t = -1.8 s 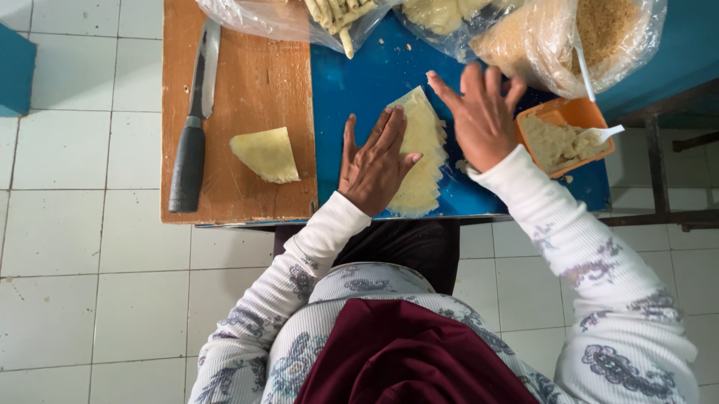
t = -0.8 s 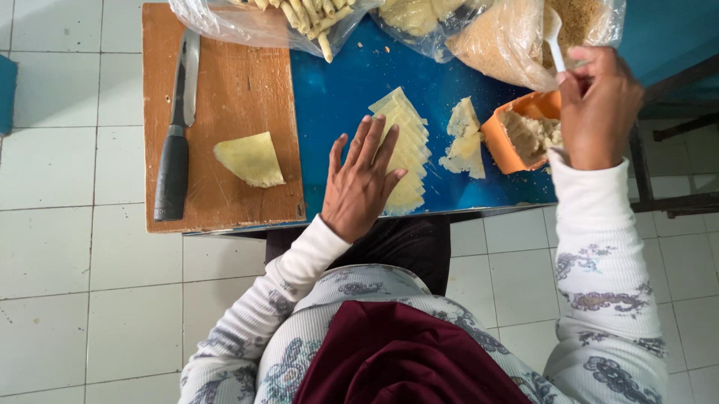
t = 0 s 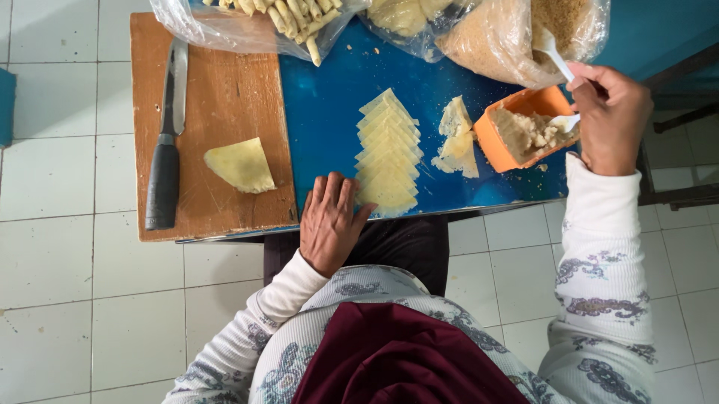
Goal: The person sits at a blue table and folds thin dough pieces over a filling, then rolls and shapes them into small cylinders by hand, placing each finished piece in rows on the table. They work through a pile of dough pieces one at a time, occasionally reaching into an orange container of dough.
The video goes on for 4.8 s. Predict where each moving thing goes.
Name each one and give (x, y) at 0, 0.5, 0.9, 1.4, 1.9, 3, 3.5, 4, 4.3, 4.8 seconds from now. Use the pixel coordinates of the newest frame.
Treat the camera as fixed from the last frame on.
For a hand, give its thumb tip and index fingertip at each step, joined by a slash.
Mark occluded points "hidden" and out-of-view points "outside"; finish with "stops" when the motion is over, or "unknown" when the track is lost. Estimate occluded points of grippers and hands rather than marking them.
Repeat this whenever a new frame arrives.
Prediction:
white plastic filling spoon: (557, 58) (559, 59) (409, 184) (386, 182) (446, 145) (516, 11) stops
thin yellow dough wrapper: (389, 191) (389, 191) (389, 191) (389, 191) (377, 179) (377, 183) (380, 180) stops
left hand: (373, 205)/(354, 187) (367, 202)/(351, 190) (354, 198)/(340, 192) (352, 184)/(347, 183) (357, 189)/(349, 173) (357, 193)/(354, 173) (367, 197)/(368, 180) (363, 186)/(366, 176) (373, 186)/(367, 178) (373, 177)/(368, 172)
right hand: (574, 83)/(572, 66) (577, 94)/(578, 75) (446, 199)/(434, 186) (440, 200)/(418, 183) (498, 172)/(481, 153) (400, 199)/(395, 180) (393, 179)/(391, 174) (390, 186)/(379, 174) (385, 182)/(383, 175) (384, 179)/(385, 168)

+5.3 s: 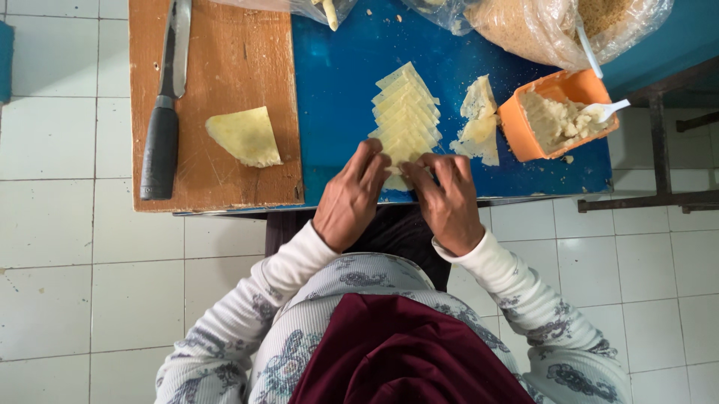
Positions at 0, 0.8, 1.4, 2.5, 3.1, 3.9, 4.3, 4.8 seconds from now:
white plastic filling spoon: (588, 48) (588, 48) (588, 48) (588, 48) (588, 48) (588, 48) (588, 48) (540, 30)
thin yellow dough wrapper: (397, 169) (399, 149) hidden (343, 34) (370, 116) (393, 168) (358, 68) hidden
left hand: (385, 173)/(385, 162) (403, 208)/(402, 175) (404, 208)/(408, 173) (392, 203)/(384, 167) (367, 171)/(356, 145) (372, 175)/(370, 169) (329, 98)/(335, 86) (359, 157)/(350, 131)
right hand: (409, 176)/(407, 162) (400, 155)/(394, 114) outside (421, 117)/(399, 110) (378, 113)/(379, 100) (389, 172)/(390, 143) (475, 115)/(466, 91) (550, 51)/(558, 33)

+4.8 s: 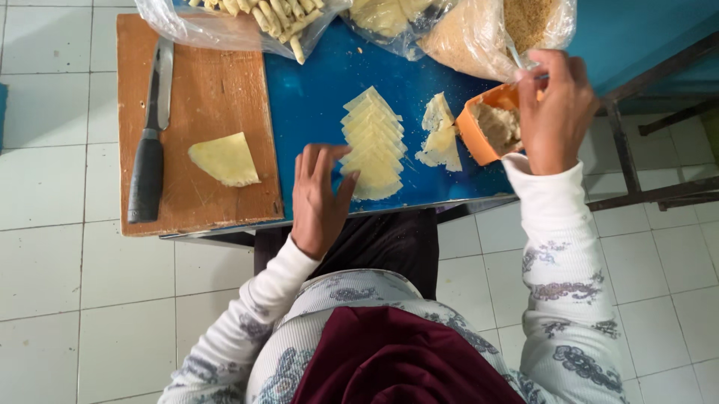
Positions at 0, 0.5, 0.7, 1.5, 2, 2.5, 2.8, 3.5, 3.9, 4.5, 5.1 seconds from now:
white plastic filling spoon: (516, 54) (526, 66) (535, 61) (398, 182) (394, 187) (552, 48) (514, 65) stops
thin yellow dough wrapper: (376, 176) (376, 176) (376, 176) (376, 176) (376, 176) (376, 186) (376, 186) (371, 191) (367, 190) (368, 186) (368, 184)
left hand: (355, 177)/(345, 152) (352, 194)/(339, 189) (350, 191)/(343, 188) (353, 193)/(344, 177) (362, 188)/(351, 172) (370, 209)/(359, 180) (370, 206)/(365, 179) (373, 212)/(367, 185) (376, 213)/(369, 187) (366, 193)/(367, 185) (365, 180)/(366, 176)
right hand: (528, 76)/(533, 60) (550, 77)/(546, 67) (558, 74)/(554, 64) (431, 186)/(422, 179) (436, 193)/(428, 188) (582, 72)/(573, 55) (490, 102)/(488, 97) (404, 201)/(399, 186) (392, 189)/(386, 181) (385, 190)/(382, 181) (381, 188)/(382, 181)

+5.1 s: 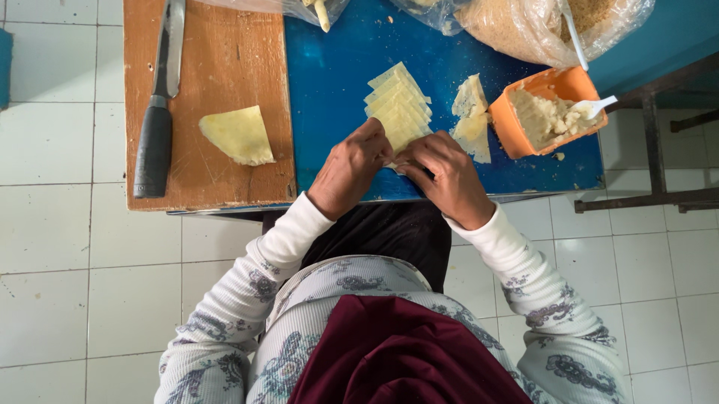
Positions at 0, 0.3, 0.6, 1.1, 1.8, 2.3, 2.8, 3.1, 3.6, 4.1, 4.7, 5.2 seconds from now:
thin yellow dough wrapper: (392, 163) (394, 160) (392, 161) (390, 159) (392, 159) (389, 158) (389, 157) (397, 158) (389, 159) (388, 158) (386, 156) (393, 131)
left hand: (383, 157)/(384, 153) (377, 163)/(394, 154) (372, 178)/(383, 171) (363, 181)/(379, 168) (363, 185)/(384, 161) (376, 169)/(381, 156) (380, 152)/(381, 151) (384, 166)/(397, 152) (370, 173)/(380, 165) (374, 167)/(382, 152) (364, 185)/(372, 165) (373, 188)/(380, 172)
right hand: (399, 167)/(401, 160) (400, 159)/(405, 154) (398, 159)/(402, 154) (397, 158)/(401, 153) (397, 157)/(399, 153) (394, 155)/(399, 151) (399, 157)/(399, 150) (402, 157)/(405, 151) (396, 158)/(397, 151) (395, 160)/(395, 150) (405, 166)/(395, 148) (436, 125)/(394, 93)

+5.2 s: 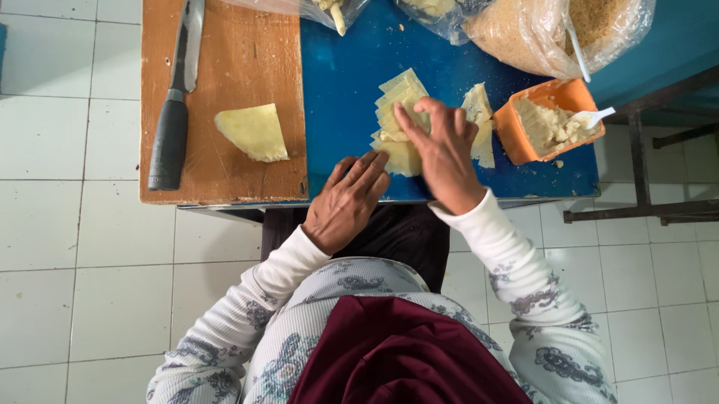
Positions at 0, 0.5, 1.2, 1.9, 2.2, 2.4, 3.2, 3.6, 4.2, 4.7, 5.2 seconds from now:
white plastic filling spoon: (576, 50) (576, 50) (567, 46) (582, 56) (572, 66) (477, 126) (410, 164) (610, 47) (576, 56) stops
thin yellow dough wrapper: (394, 136) (402, 28) hidden hidden hidden hidden hidden hidden hidden hidden hidden
left hand: (374, 191)/(382, 175) (398, 198)/(400, 161) (390, 199)/(399, 169) (384, 188)/(389, 167) (369, 164)/(358, 150) (370, 163)/(360, 154) (379, 155)/(374, 151) (380, 154)/(381, 143) (379, 156)/(385, 144) (388, 155)/(393, 140) (395, 182)/(395, 157)
right hand: (436, 131)/(397, 98) (420, 23)/(412, 3) (573, 75)/(588, 60) (606, 80)/(603, 66) (602, 95)/(595, 83) (510, 146)/(499, 138) (448, 185)/(440, 173) (630, 93)/(624, 76) (428, 179)/(435, 168) (424, 169)/(421, 158) (417, 162)/(419, 156)

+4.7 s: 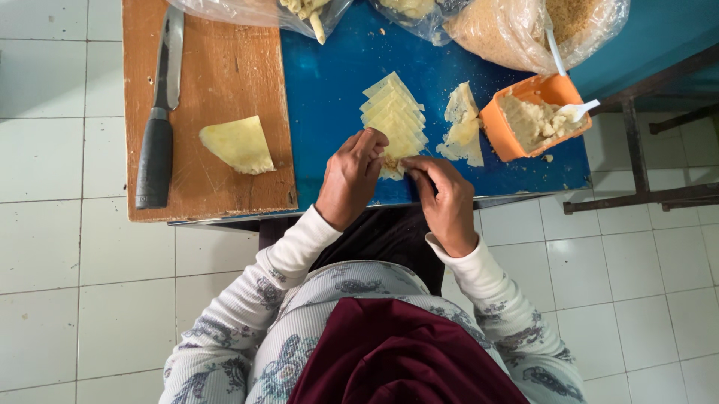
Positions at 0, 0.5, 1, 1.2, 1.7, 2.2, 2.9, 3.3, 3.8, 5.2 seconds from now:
thin yellow dough wrapper: (393, 160) (392, 160) (391, 153) (390, 159) (390, 159) (386, 158) (392, 154) (390, 149) (394, 133) (447, 155)
left hand: (378, 158)/(382, 143) (387, 185)/(386, 159) (379, 148)/(380, 150) (379, 151)/(380, 153) (388, 157)/(382, 155) (375, 164)/(376, 149) (389, 158)/(385, 150) (383, 176)/(384, 151) (399, 195)/(395, 157) (396, 183)/(387, 142)
right hand: (415, 170)/(411, 160) (408, 163)/(409, 158) (404, 155)/(399, 148) (397, 165)/(398, 153) (392, 161)/(397, 150) (392, 161)/(398, 152) (395, 161)/(399, 150) (410, 160)/(398, 137) (400, 143)/(393, 99) (458, 155)/(462, 149)

